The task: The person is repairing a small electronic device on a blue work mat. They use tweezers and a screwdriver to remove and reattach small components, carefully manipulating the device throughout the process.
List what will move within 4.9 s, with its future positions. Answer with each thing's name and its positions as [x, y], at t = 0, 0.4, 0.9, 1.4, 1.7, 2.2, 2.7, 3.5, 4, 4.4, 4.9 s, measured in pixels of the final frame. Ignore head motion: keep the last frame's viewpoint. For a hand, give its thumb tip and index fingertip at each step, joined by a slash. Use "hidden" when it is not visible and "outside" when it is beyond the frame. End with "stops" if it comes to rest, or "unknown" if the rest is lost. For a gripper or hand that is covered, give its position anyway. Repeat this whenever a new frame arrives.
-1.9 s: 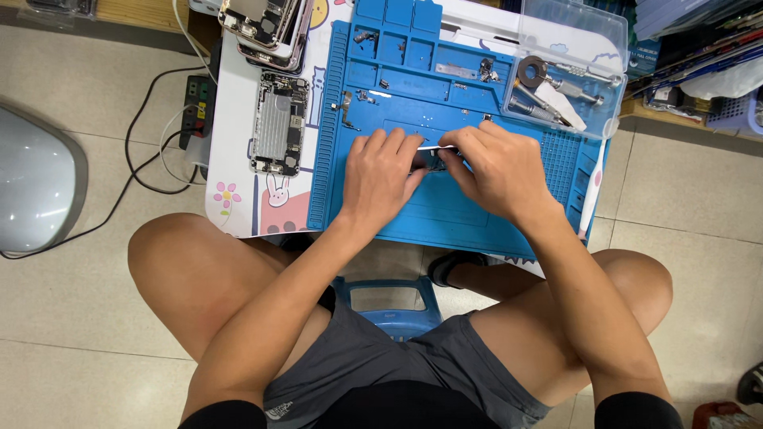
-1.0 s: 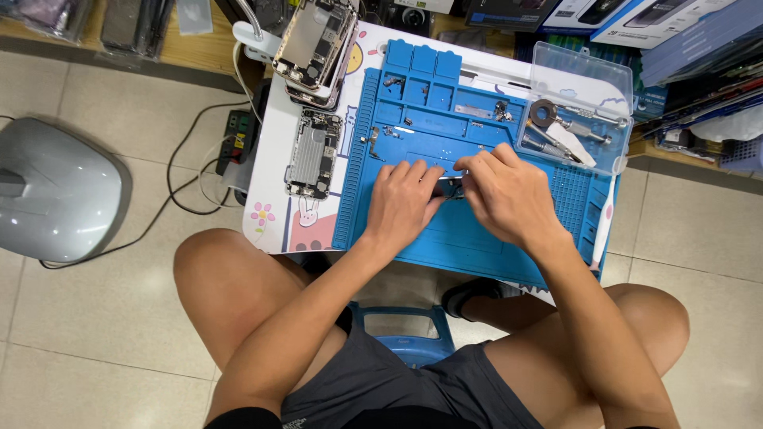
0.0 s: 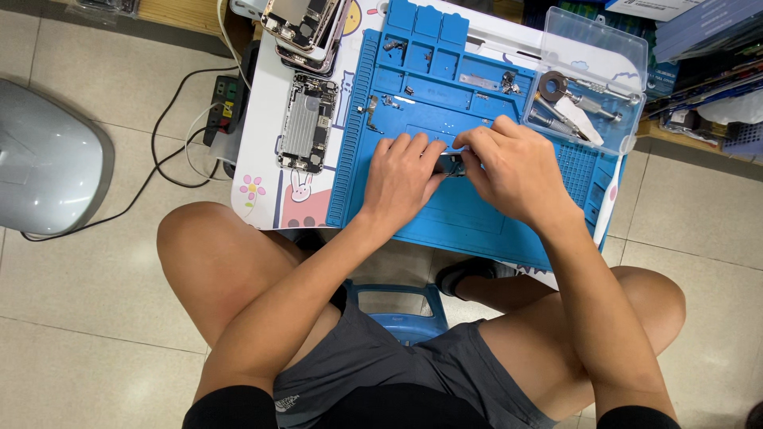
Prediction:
light blue precision screwdriver: hidden hidden hidden hidden hidden hidden [486, 155] [573, 155] [528, 192] [518, 198] [511, 203]
left hand: [440, 176]/[440, 147] [439, 177]/[441, 145] [431, 175]/[443, 142] [435, 189]/[434, 177] [435, 190]/[433, 178] [434, 189]/[433, 179] [435, 178]/[435, 177] [437, 174]/[437, 176] [435, 183]/[434, 178] [434, 187]/[433, 180] [428, 190]/[430, 180]
right hand: [467, 149]/[465, 146] [465, 146]/[466, 146] [465, 146]/[466, 144] [464, 145]/[466, 142] [462, 145]/[463, 143] [459, 144]/[461, 143] [469, 152]/[472, 143] [589, 135]/[602, 124] [512, 188]/[509, 175] [498, 193]/[506, 178] [497, 205]/[499, 203]

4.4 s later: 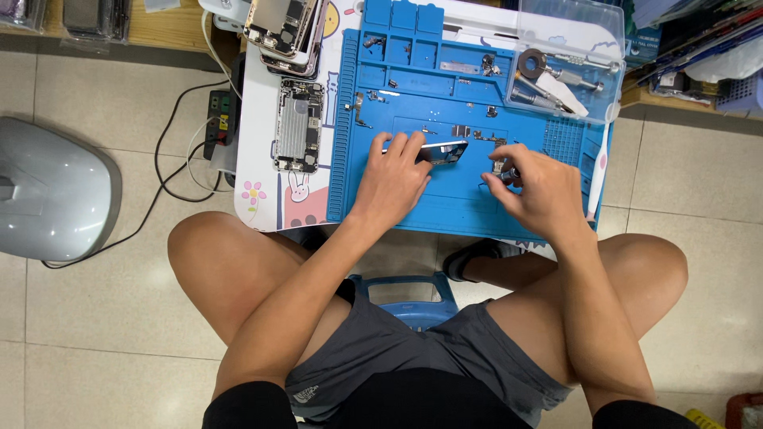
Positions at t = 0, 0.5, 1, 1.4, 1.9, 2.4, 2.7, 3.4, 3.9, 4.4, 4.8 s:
opened smartphone with white-edged screen: [427, 154] [429, 153] [431, 156] [440, 159] [460, 161] [454, 161] stops
light blue precision screwdriver: [507, 175] [500, 180] [559, 161] [587, 128] [572, 103] [522, 132] [513, 134] [513, 137] [515, 139] stops
left hand: [426, 174]/[424, 168] [421, 178]/[422, 168] [419, 177]/[421, 170] [425, 165]/[436, 170] [448, 166]/[461, 163] [448, 159]/[460, 148] [440, 139]/[444, 133] [446, 81]/[457, 82] [474, 78]/[482, 77] [480, 83]/[483, 84] [492, 73]/[488, 82]
right hand: [487, 172]/[493, 157] [487, 184]/[489, 183] [538, 154]/[535, 164] [585, 115]/[556, 118] [598, 103]/[571, 93] [522, 118]/[498, 117] [511, 121]/[488, 125] [510, 125]/[488, 129] stops

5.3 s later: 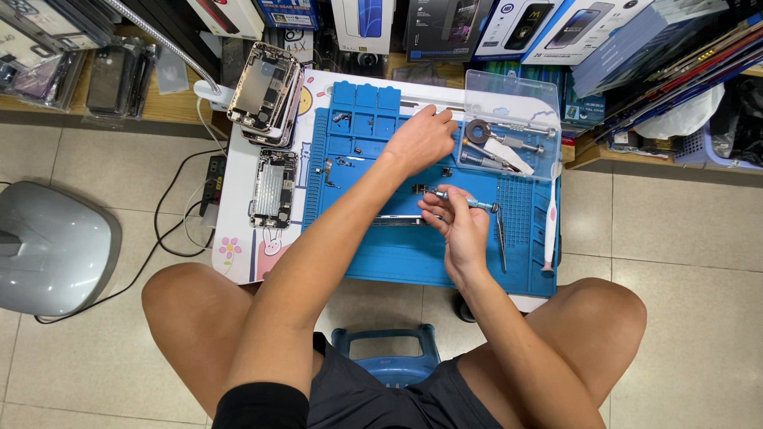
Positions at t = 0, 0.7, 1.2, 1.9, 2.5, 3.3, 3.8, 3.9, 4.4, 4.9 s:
light blue precision screwdriver: [459, 200] [458, 199] [458, 201] [456, 200] [452, 197] [458, 190] [448, 193] stops
left hand: [435, 140]/[441, 145] [435, 143]/[441, 146] [446, 139]/[442, 134] [396, 194]/[399, 202] stops
right hand: [452, 189]/[439, 189] [451, 189]/[438, 189] [451, 191]/[438, 191] [446, 189]/[434, 190] [438, 188]/[433, 190] [437, 186]/[432, 193] [427, 187]/[426, 191] stops

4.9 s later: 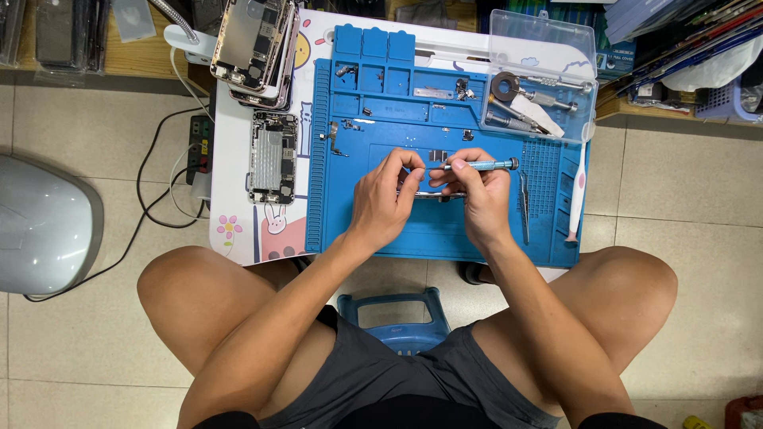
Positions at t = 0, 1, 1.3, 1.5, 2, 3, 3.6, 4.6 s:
light blue precision screwdriver: [473, 166] [473, 167] [472, 166] [474, 164] [473, 164] [513, 160] [481, 181] [454, 185]
left hand: [417, 168]/[418, 172] [420, 169]/[420, 172] [421, 170]/[419, 173] [424, 173]/[419, 171] [426, 177]/[421, 170] [414, 193]/[422, 181] stops
right hand: [455, 159]/[450, 163] [455, 159]/[452, 163] [455, 160]/[452, 164] [454, 158]/[452, 162] [456, 158]/[454, 162] [513, 145]/[497, 161] [486, 163]/[486, 173] [433, 179]/[443, 187]

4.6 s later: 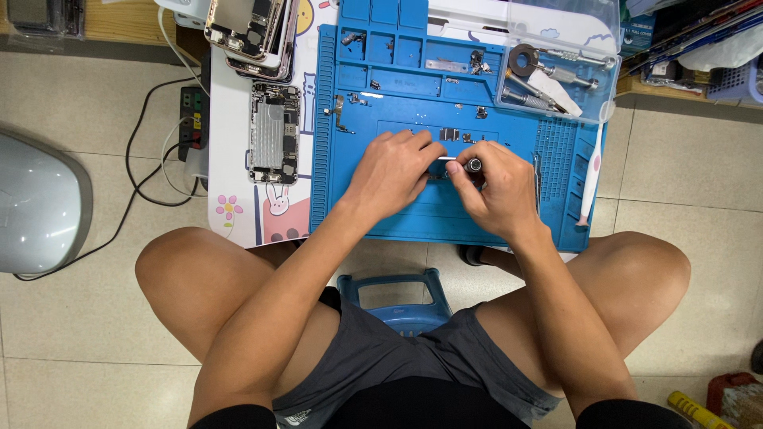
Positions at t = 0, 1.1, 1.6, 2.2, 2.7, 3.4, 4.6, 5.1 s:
light blue precision screwdriver: [473, 167] [468, 168] hidden hidden hidden [455, 145] [456, 148] [470, 157]
left hand: [425, 173]/[440, 154] [425, 174]/[438, 157] [425, 173]/[434, 159] [423, 171]/[432, 159] [421, 168]/[422, 155] [426, 176]/[417, 157] [423, 172]/[419, 155] [421, 175]/[427, 150]
right hand: [451, 160]/[461, 169] [450, 163]/[455, 167] [449, 160]/[444, 159] [446, 152]/[444, 151] [456, 141]/[449, 137] [438, 140]/[441, 133] stops

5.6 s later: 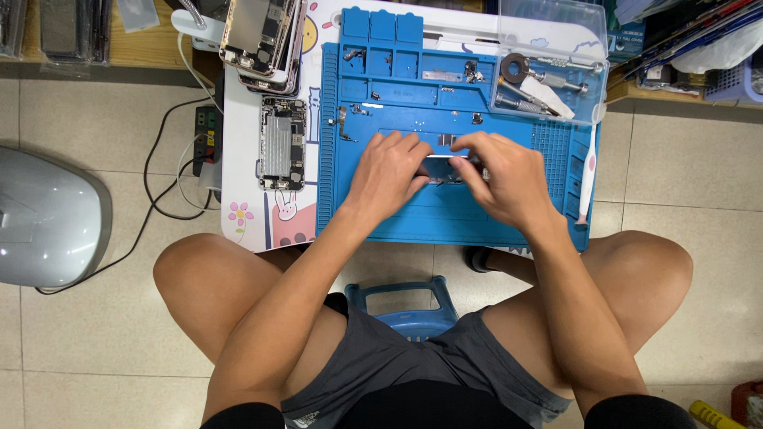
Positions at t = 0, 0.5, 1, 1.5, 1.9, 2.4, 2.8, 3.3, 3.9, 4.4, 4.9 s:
light blue precision screwdriver: [479, 166] [569, 145] [497, 176] [486, 174] [496, 162] [495, 164] [495, 164] [495, 171] [505, 166] [602, 126] [555, 104]
left hand: [423, 182]/[426, 157] [438, 185]/[422, 162] [437, 180]/[424, 164] [433, 181]/[422, 166] [448, 178]/[424, 167] [446, 175]/[425, 168] [447, 172]/[427, 168] [443, 172]/[428, 167] [425, 166]/[423, 153] [419, 175]/[422, 161] [421, 175]/[419, 172]
right hand: [458, 155]/[453, 149] [573, 135]/[584, 141] [477, 173]/[476, 160] [464, 164]/[460, 165] [463, 167]/[461, 162] [465, 168]/[462, 164] [462, 166]/[460, 160] [469, 177]/[465, 162] [482, 167]/[479, 159] [630, 103]/[585, 101] [549, 105]/[557, 94]

